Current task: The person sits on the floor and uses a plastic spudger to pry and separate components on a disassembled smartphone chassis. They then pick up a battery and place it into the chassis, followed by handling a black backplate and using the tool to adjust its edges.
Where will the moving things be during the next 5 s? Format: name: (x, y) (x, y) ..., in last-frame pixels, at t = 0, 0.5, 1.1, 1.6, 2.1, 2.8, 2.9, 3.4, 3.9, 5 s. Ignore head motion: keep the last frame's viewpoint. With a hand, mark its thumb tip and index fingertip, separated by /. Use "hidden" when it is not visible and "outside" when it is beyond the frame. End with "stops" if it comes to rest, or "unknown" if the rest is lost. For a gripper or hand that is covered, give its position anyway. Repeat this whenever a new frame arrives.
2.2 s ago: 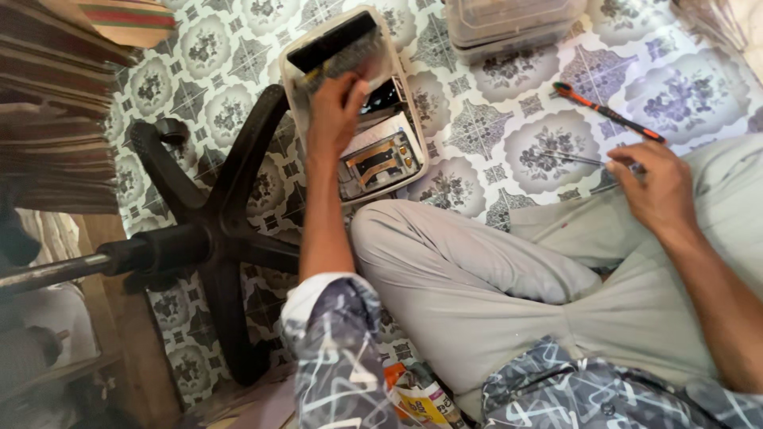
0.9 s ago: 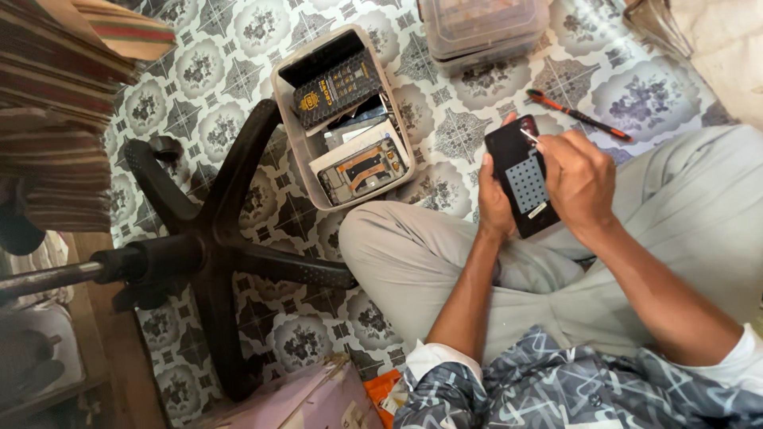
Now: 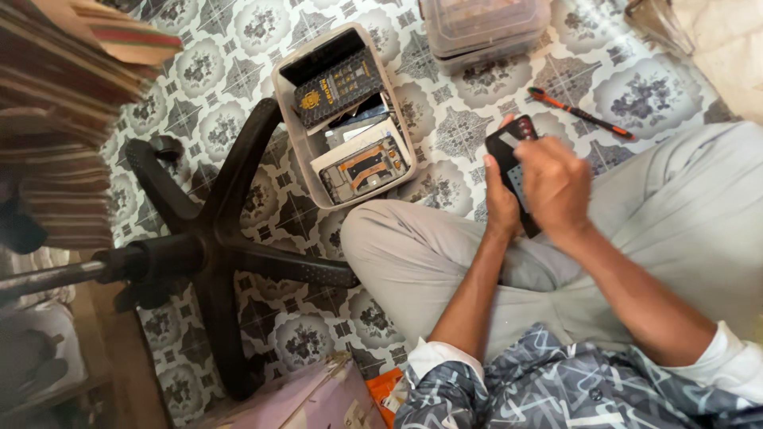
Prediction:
black smartphone with dotted grey patch: (520, 176) (512, 164) (517, 187) (518, 183) (515, 173) (508, 168) (502, 165) (507, 170) (502, 171) (520, 178)
thin white spudger stick: (517, 145) (506, 150) (504, 157) (508, 159) (513, 192) (510, 196) (508, 199) (508, 204) (513, 219) (518, 139)
left hand: (487, 154)/(510, 120) (488, 156)/(515, 121) (484, 158)/(516, 127) (480, 149)/(514, 120) (471, 149)/(508, 118) (456, 149)/(494, 116) (451, 149)/(486, 114) (452, 153)/(489, 119) (448, 154)/(484, 120) (483, 158)/(510, 124)
right hand: (535, 145)/(528, 145) (525, 149)/(521, 147) (518, 157)/(515, 152) (524, 164)/(517, 156) (532, 198)/(523, 189) (526, 205)/(516, 194) (525, 211)/(515, 199) (524, 218)/(513, 203) (529, 229)/(519, 212) (522, 145)/(519, 142)

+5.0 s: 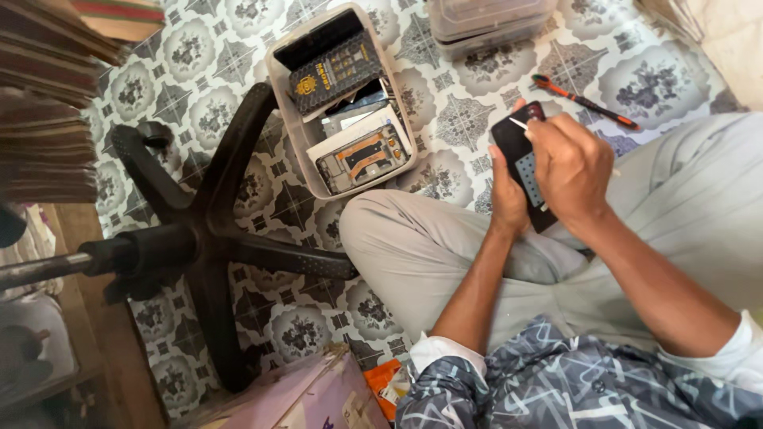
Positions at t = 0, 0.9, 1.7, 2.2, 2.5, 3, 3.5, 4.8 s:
thin white spudger stick: (526, 127) (538, 125) (532, 122) (547, 117) (554, 116) (546, 120) (556, 114) (549, 128)
left hand: (487, 148)/(516, 112) (493, 153)/(522, 119) (496, 153)/(528, 130) (498, 151)/(532, 129) (503, 154)/(535, 139) (494, 155)/(529, 138) (493, 149)/(540, 136) (488, 143)/(537, 124)
right hand: (530, 134)/(526, 131) (553, 123)/(547, 126) (548, 121)/(544, 130) (553, 121)/(552, 121) (557, 122)/(553, 123) (556, 120)/(553, 118) (572, 117)/(565, 114) (562, 134)/(559, 126)

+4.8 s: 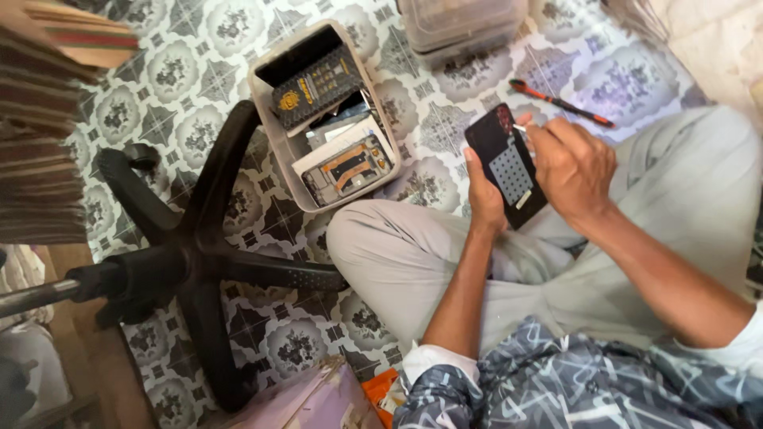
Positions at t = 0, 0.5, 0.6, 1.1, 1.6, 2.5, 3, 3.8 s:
black smartphone with dotted grey patch: (507, 167) (499, 165) (498, 165) (508, 165) (511, 169) (501, 165) (500, 168) (491, 161)
thin white spudger stick: (525, 131) (509, 125) (508, 126) (521, 128) (519, 127) (513, 125) (514, 137) (516, 142)
left hand: (469, 148)/(515, 128) (460, 155)/(499, 132) (460, 156)/(498, 133) (464, 153)/(498, 131) (465, 152)/(503, 132) (461, 153)/(499, 136) (456, 151)/(502, 122) (449, 154)/(497, 122)
right hand: (538, 136)/(534, 128) (518, 129)/(515, 127) (516, 125)/(515, 125) (533, 138)/(524, 129) (527, 132)/(523, 132) (526, 135)/(523, 132) (533, 144)/(523, 135) (531, 151)/(521, 140)

